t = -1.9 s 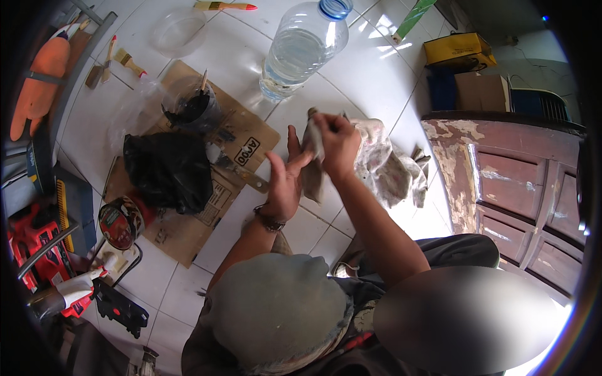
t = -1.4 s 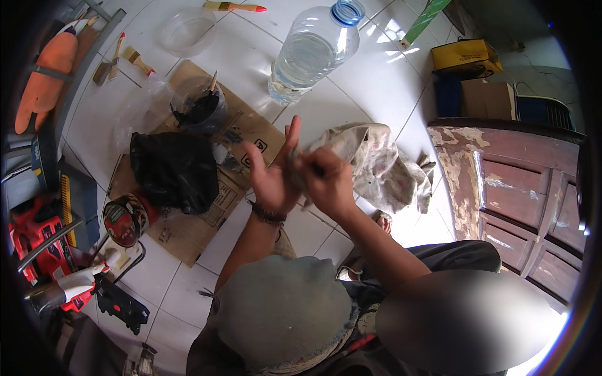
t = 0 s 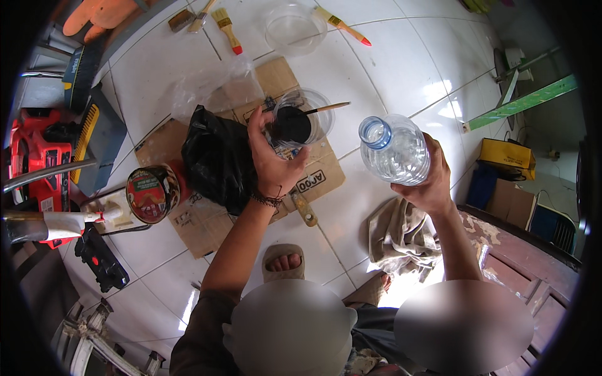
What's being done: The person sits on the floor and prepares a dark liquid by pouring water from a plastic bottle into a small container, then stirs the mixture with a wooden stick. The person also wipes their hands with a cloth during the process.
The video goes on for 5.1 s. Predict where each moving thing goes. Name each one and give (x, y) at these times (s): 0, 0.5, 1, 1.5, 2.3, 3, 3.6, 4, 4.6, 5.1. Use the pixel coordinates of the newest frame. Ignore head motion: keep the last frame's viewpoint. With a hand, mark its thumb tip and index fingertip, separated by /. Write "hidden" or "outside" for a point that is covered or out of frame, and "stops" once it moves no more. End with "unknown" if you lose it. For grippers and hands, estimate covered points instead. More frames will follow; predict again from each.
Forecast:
clear plastic water bottle with blue neck: (395, 150) (390, 144) (385, 140) stops
left hand: (310, 145)/(258, 107) (308, 142)/(271, 110) (302, 142)/(263, 114) (298, 142)/(263, 116) stops
right hand: (396, 179)/(418, 130) (399, 175)/(412, 122) (402, 170)/(409, 118) (404, 166)/(408, 115) (406, 168)/(409, 116) (409, 171)/(411, 118) stops

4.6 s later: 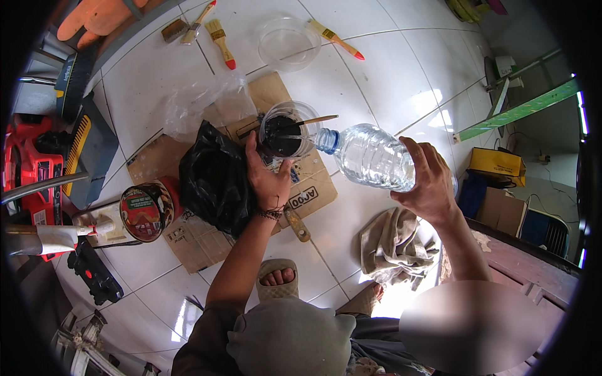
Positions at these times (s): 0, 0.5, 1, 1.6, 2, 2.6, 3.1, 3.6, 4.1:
clear plastic water bottle with blue neck: (380, 159) (378, 160) (378, 161) (377, 161) (366, 150) (376, 91) (375, 108) stops
clear plastic container of dark mixture: (287, 133) (287, 132) (286, 132) (287, 132) (289, 131) (280, 138) (276, 137) (281, 133) (287, 133)
thin wooden stirring stick: (310, 120) (311, 121) (311, 121) (312, 121) (312, 122) (305, 132) hidden hidden hidden
left hand: (290, 158)/(254, 132) (289, 159)/(257, 132) (290, 159)/(256, 132) (289, 159)/(257, 131) (294, 156)/(258, 128) (296, 154)/(260, 123) (295, 153)/(263, 125) (292, 149)/(262, 120) (308, 155)/(271, 117)
right hand: (400, 189)/(404, 137) (400, 190)/(402, 139) (399, 189)/(402, 139) (398, 191)/(401, 140) (369, 183)/(390, 134) (336, 108)/(387, 84) (316, 160)/(333, 133) (300, 134)/(293, 128) (295, 125)/(292, 121)

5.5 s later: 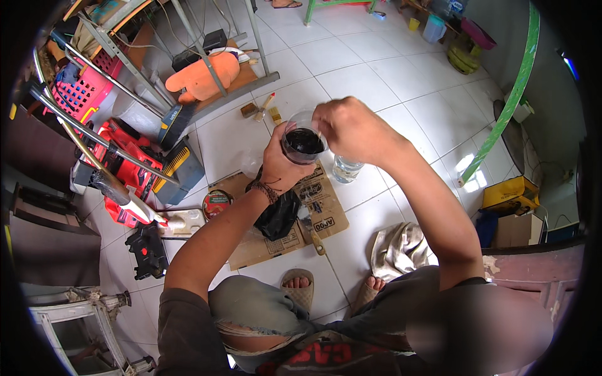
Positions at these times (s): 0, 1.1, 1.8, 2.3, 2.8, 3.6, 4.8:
clear plastic container of dark mixture: (305, 139) (306, 146) (317, 153) (323, 154) (330, 158) (319, 167) (339, 150)
thin wooden stirring stick: hidden (316, 149) (333, 134) (312, 117) (342, 136) (328, 144) (344, 126)
left hand: (316, 161)/(293, 124) (323, 165)/(290, 130) (321, 183)/(321, 136) (318, 182)/(333, 138) (319, 192)/(338, 141) (311, 208)/(332, 142) (337, 189)/(328, 136)
right hand: (322, 125)/(314, 124) (325, 150)/(314, 146) (325, 106)/(329, 108) (313, 85)/(317, 89) (342, 105)/(335, 104) (313, 123)/(321, 120) (356, 111)/(353, 114)

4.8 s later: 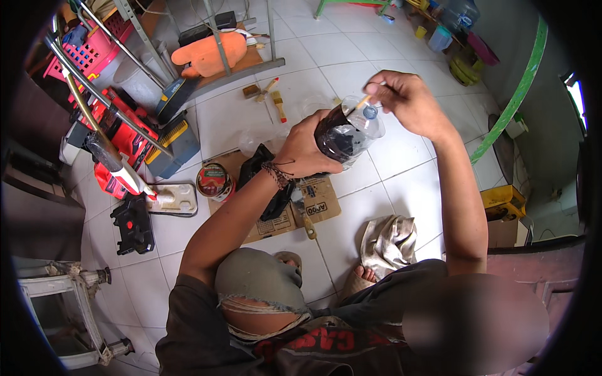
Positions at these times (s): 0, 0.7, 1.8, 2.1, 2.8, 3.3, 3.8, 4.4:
clear plastic container of dark mixture: (346, 132) (339, 128) (317, 119) (314, 119) (310, 120) (333, 141) (334, 145) (332, 147)
thin wooden stirring stick: (357, 107) (349, 108) (342, 122) (340, 120) (339, 120) (350, 129) (329, 125) (334, 138)
left hand: (342, 168)/(337, 118) (340, 160)/(326, 108) (325, 127)/(292, 90) (325, 128)/(287, 90) (326, 131)/(288, 89) (336, 172)/(326, 124) (337, 177)/(329, 129) (335, 181)/(328, 131)
right hand: (371, 94)/(366, 98) (363, 94)/(363, 92) (358, 142)/(355, 131) (358, 146)/(349, 131) (354, 127)/(348, 116) (350, 111)/(347, 112) (334, 109)/(333, 110) (337, 124)/(331, 127)

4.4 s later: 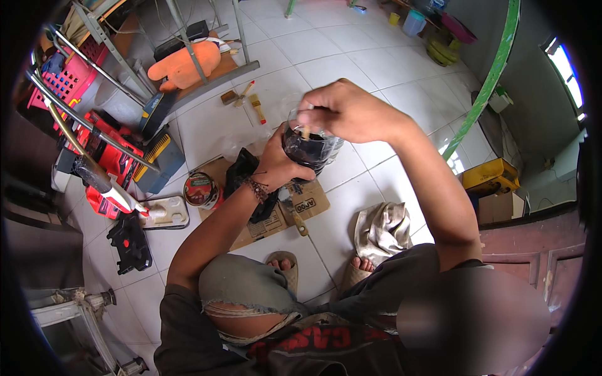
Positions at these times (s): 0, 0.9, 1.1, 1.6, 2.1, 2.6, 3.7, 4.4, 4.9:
thin wooden stirring stick: (306, 132) (326, 127) (319, 114) (301, 126) (322, 130) (312, 115) (324, 130) (309, 114) (308, 129)
right hand: (307, 117)/(302, 121) (320, 114)/(320, 112) (326, 97)/(321, 97) (315, 117)/(302, 117) (313, 114)/(312, 113) (315, 107)/(307, 105) (326, 112)/(319, 112) (321, 102)/(313, 101) (312, 113)/(310, 110)

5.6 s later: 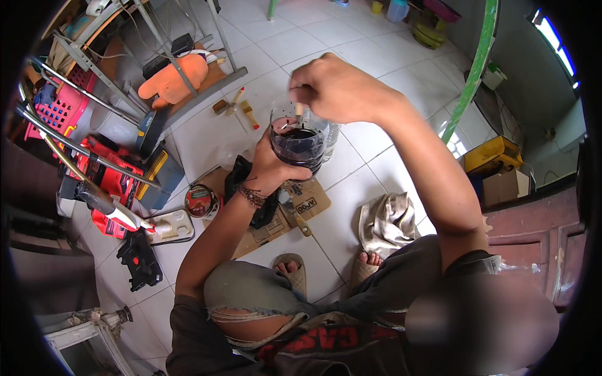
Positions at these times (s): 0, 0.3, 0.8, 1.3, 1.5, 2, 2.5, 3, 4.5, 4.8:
clear plastic container of dark mixture: (299, 137) (299, 131) (300, 129) (299, 132) (300, 132) (300, 132) (301, 130) (294, 124) (326, 153) (321, 152)
thin wooden stirring stick: (298, 113) (308, 107) (328, 76) (338, 66) (336, 68) (329, 69) (333, 73) (327, 90) (310, 76) (321, 64)
left hand: (311, 174)/(296, 123) (311, 168)/(295, 118) (310, 166)/(292, 115) (308, 168)/(291, 119) (310, 168)/(292, 118) (309, 168)/(291, 118) (304, 160)/(285, 116) (297, 150)/(272, 108) (314, 185)/(316, 137) (311, 182)/(310, 135)
right hand: (298, 103)/(292, 104) (307, 95)/(302, 95) (348, 39)/(348, 47) (364, 25)/(366, 39) (356, 32)/(355, 38) (338, 39)/(362, 46) (347, 42)/(356, 49) (345, 64)/(346, 73) (290, 30)/(320, 47) (309, 9)/(341, 36)

